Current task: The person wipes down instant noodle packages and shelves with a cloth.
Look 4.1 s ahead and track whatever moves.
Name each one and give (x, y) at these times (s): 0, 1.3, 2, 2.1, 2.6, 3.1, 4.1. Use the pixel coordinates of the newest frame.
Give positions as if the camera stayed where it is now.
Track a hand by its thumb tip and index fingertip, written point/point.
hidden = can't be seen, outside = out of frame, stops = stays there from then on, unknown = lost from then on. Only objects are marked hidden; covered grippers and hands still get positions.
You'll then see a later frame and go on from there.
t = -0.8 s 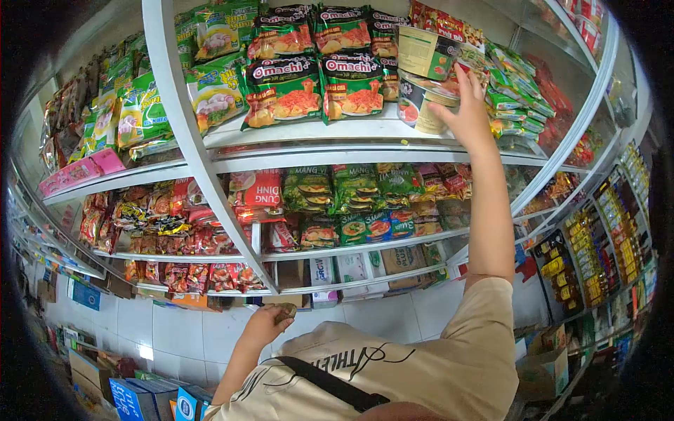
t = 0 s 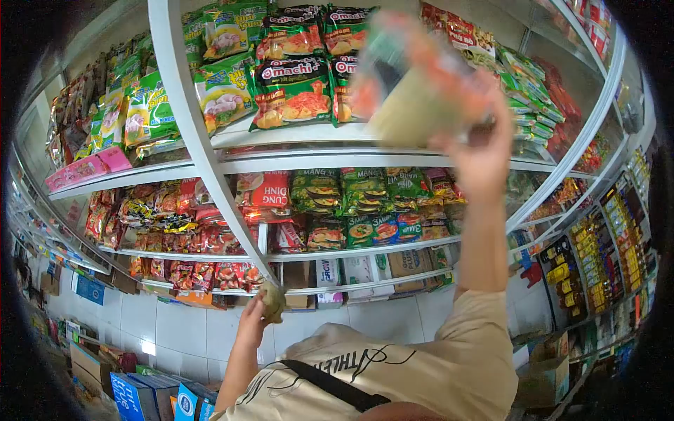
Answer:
green-rimmed Omachi noodle bowl: (416, 84) (260, 294) (263, 302) (252, 298) (250, 298) (269, 295) (308, 288)
olive green cloth: (272, 301) (312, 259) (264, 284) (254, 300) (293, 272) (297, 286) (342, 261)
left hand: (260, 301)/(267, 292) (222, 286)/(246, 277) (226, 294)/(247, 287) (226, 292)/(247, 286) (220, 281)/(246, 274) (232, 288)/(250, 282) (289, 306)/(298, 286)
right hand: (422, 142)/(461, 90) (315, 262)/(317, 246) (256, 287)/(261, 263) (249, 306)/(250, 284) (278, 272)/(287, 252) (296, 290)/(291, 272) (355, 274)/(343, 262)

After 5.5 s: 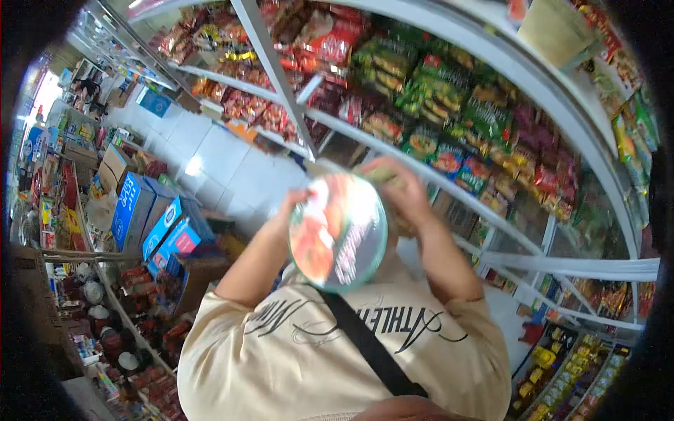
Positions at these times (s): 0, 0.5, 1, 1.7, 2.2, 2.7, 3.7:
green-rimmed Omachi noodle bowl: (338, 232) (354, 227) (329, 213) (354, 190) (371, 177) (330, 191) (236, 176)
olive green cloth: (379, 176) (328, 176) (282, 178) (289, 184) (326, 213) (267, 176) (212, 213)
left hand: (301, 190)/(339, 187) (316, 196)/(352, 198) (291, 186)/(331, 181) (297, 208)/(289, 209) (343, 268)/(322, 254) (268, 193)/(271, 185) (209, 205)/(215, 201)
right hand: (379, 191)/(367, 170) (368, 181)/(353, 170) (387, 247)/(377, 166) (394, 242)/(407, 165) (387, 212)/(419, 163) (336, 245)/(381, 179) (245, 207)/(250, 155)

